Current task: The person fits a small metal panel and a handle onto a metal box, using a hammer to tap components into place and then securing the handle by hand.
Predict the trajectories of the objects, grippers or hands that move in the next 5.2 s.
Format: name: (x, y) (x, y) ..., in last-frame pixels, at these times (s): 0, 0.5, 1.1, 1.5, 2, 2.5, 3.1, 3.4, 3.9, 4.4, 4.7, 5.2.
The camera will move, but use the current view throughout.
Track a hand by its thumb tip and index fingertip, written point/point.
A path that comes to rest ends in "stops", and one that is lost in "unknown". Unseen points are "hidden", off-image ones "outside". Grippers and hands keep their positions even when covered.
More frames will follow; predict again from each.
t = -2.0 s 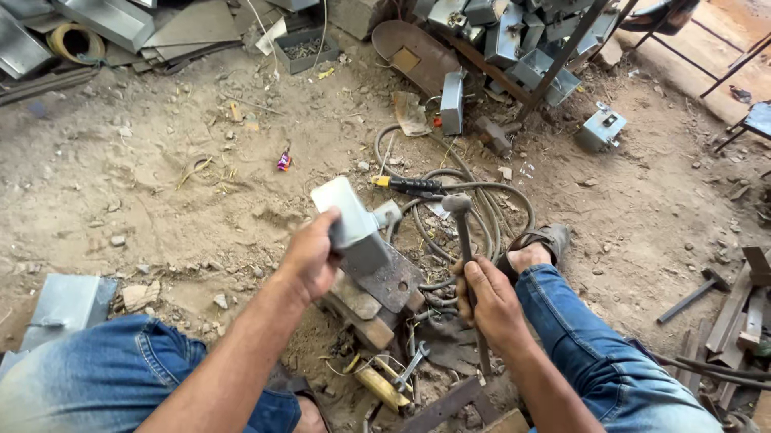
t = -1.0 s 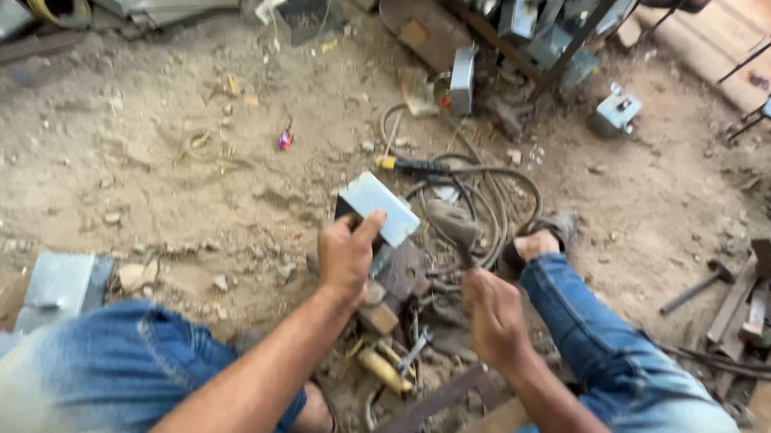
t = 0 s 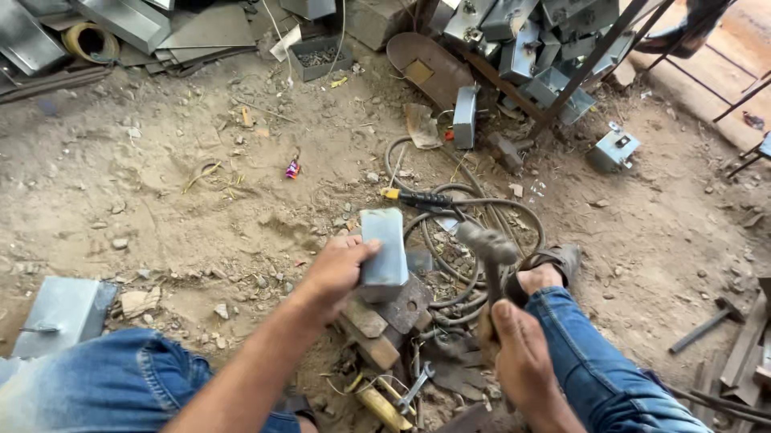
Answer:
grey metal box with ring handle: (383, 253) (399, 279) (391, 265) (362, 224) (358, 231) (358, 227) (351, 219) (357, 221) (348, 264) (339, 264) (342, 257) (346, 259)
ball-peen hammer: (494, 279) (504, 298) (514, 254) (469, 281) (444, 275) (440, 286) (411, 283) (482, 258) (469, 273) (432, 288) (423, 267) (435, 250)
left hand: (381, 235)/(388, 249) (404, 250)/(390, 276) (390, 229)/(386, 259) (394, 270)/(384, 263) (392, 276)/(382, 260) (391, 273)/(381, 255) (388, 276)/(379, 265) (387, 261)/(360, 255) (341, 251)/(324, 265) (345, 249)/(306, 262) (354, 247)/(315, 260) (357, 252)/(320, 265)
right hand: (495, 294)/(481, 328) (515, 314)/(505, 345) (525, 274)/(513, 308) (475, 293)/(473, 325) (447, 287)/(449, 321) (442, 291)/(436, 316) (434, 303)/(430, 326) (486, 284)/(480, 313) (472, 286)/(460, 314) (460, 306)/(454, 330) (438, 285)/(442, 312) (447, 269)/(441, 296)

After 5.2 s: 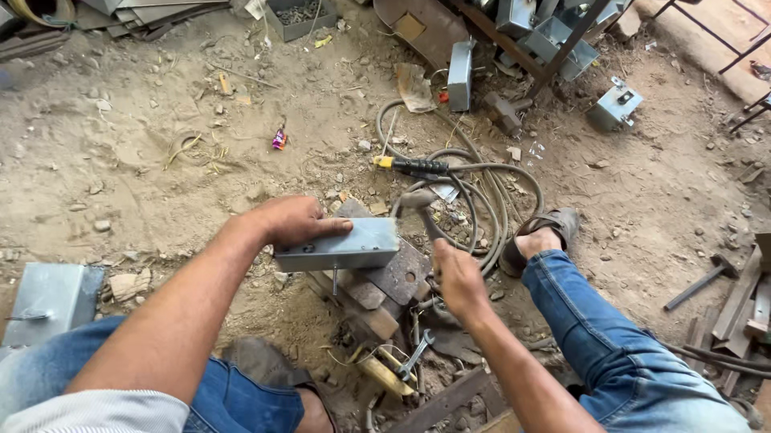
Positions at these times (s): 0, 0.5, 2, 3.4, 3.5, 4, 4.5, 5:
grey metal box with ring handle: (340, 243) (402, 232) (342, 230) (364, 238) (375, 233) (435, 258) (420, 268) (368, 246)
ball-peen hammer: (431, 229) (486, 229) (472, 268) (491, 268) (497, 266) (520, 297) (518, 299) (444, 280)
left hand: (350, 235)/(314, 250) (397, 278)/(367, 251) (358, 219)/(365, 207) (349, 219)/(361, 202) (358, 218)/(369, 204) (441, 275)/(407, 207) (423, 262)/(409, 270) (304, 246)/(332, 244)
right hand: (444, 246)/(439, 275) (462, 245)/(458, 237) (460, 278)/(454, 299) (466, 251)/(466, 270) (461, 256)/(460, 264) (469, 257)/(464, 258) (511, 242)/(486, 264) (446, 265)/(436, 288)

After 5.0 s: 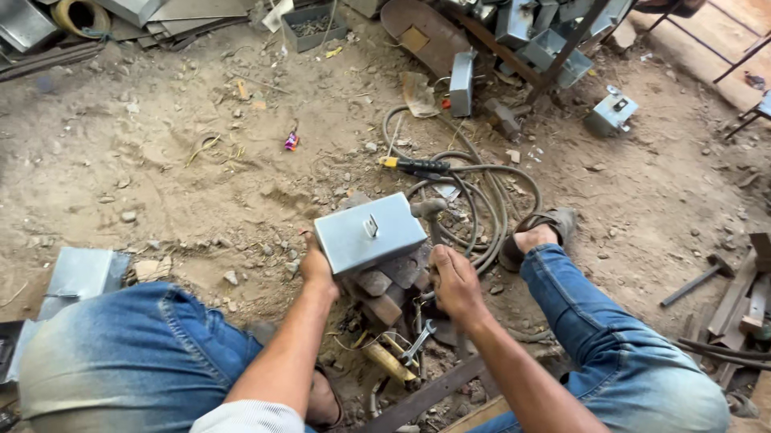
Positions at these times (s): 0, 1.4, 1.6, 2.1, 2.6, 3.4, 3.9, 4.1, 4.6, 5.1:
grey metal box with ring handle: (369, 235) (381, 215) (374, 226) (382, 218) (380, 232) (389, 246) (390, 248) (389, 248) (385, 242) (393, 260)
ball-peen hammer: (436, 237) (478, 221) (478, 217) (447, 222) (470, 245) (482, 300) stops
left hand: (308, 234)/(334, 233) (340, 186)/(353, 217) (373, 192)/(358, 214) (407, 183)/(382, 212) (402, 198)/(375, 219) (406, 224)/(393, 243) (411, 225)/(397, 239) (411, 225)/(399, 237) (402, 215)/(380, 240) (418, 312)/(387, 294)
right hand: (441, 244)/(432, 265) (480, 230)/(471, 256) (481, 228)/(473, 257) (461, 249)/(463, 277) (467, 259)/(464, 276) (418, 269)/(430, 247) (382, 275)/(381, 284) (385, 275)/(384, 284) (398, 273)/(398, 281) (433, 256)/(434, 253)

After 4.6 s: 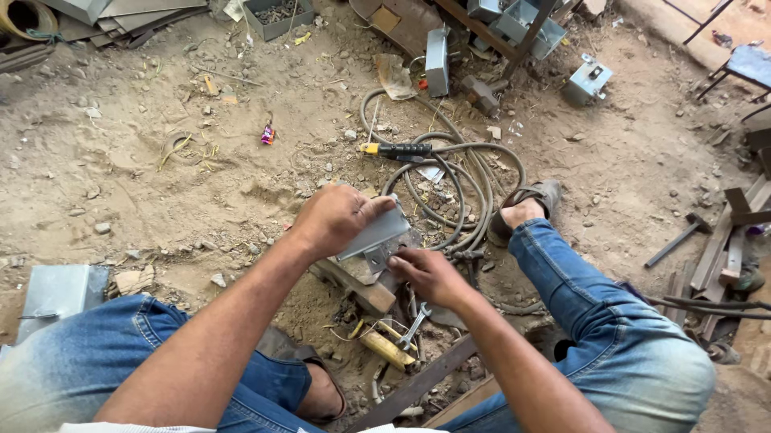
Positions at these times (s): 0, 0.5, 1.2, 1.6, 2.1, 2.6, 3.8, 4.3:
grey metal box with ring handle: (373, 231) (382, 249) (366, 211) (344, 186) (342, 200) (345, 185) stops
yellow and black welding electrode holder with cable: (398, 149) (398, 149) (398, 149) (392, 133) (401, 124) (534, 162) (445, 273) (437, 277)
left hand: (388, 203)/(369, 230) (411, 299)/(380, 283) (366, 178)/(362, 211) (321, 162)/(335, 192) (317, 171)/(332, 202) (329, 148)/(340, 172) stops
right hand: (390, 261)/(390, 269) (423, 242)/(424, 238) (429, 221)/(431, 222) (406, 156)/(405, 130) (415, 151)/(417, 132) (528, 186)/(507, 197) (421, 310)/(435, 288) (418, 310)/(434, 290)

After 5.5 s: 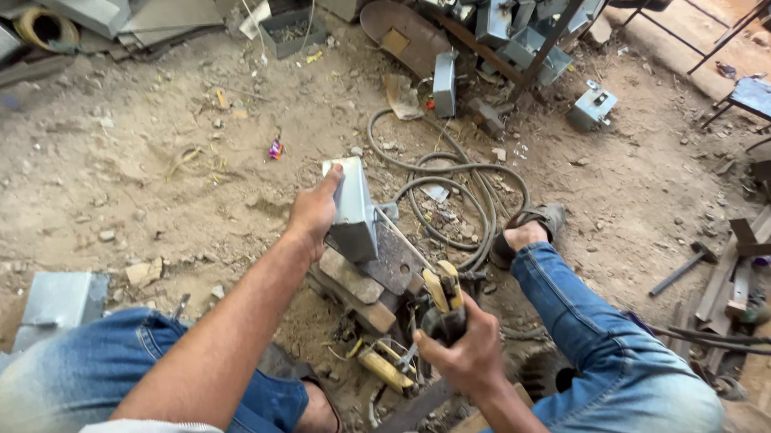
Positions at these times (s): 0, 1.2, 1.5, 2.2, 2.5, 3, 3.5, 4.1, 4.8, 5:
right hand: (420, 336)/(435, 320) (425, 334)/(435, 306) (427, 333)/(437, 306) (428, 331)/(438, 299) (427, 327)/(442, 307) (421, 333)/(437, 319) (422, 332)/(435, 307) (419, 338)/(434, 306) (421, 335)/(438, 300) (421, 338)/(435, 306)

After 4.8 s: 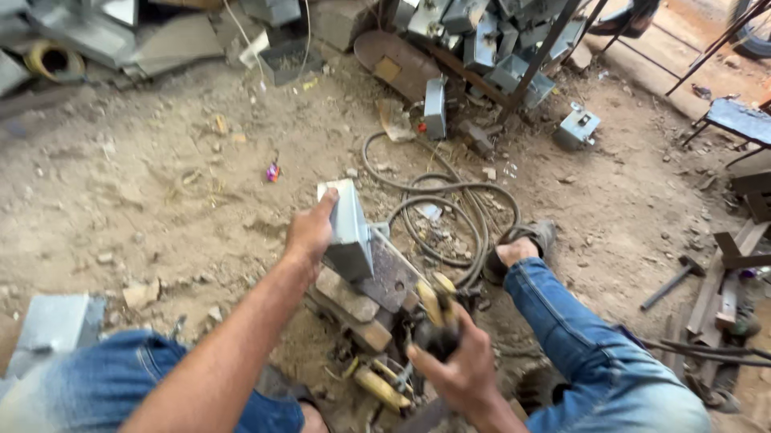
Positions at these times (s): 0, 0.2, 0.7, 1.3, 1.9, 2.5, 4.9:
grey metal box with ring handle: (347, 230) (347, 236) (346, 232) (344, 226) (342, 239) (347, 227) (351, 202)
yellow and black welding electrode holder with cable: (438, 316) (441, 330) (443, 323) (429, 323) (436, 329) (438, 308) (439, 257)
left hand: (330, 191)/(339, 212) (331, 192)/(339, 216) (328, 189)/(338, 213) (332, 192)/(340, 216) (326, 197)/(340, 219) (329, 190)/(341, 215) (366, 189)/(351, 214)
right hand: (411, 350)/(428, 315) (411, 353)/(425, 321) (410, 348)/(423, 314) (400, 359)/(418, 335) (406, 355)/(419, 317) (420, 345)/(431, 306) (457, 281)/(451, 261)

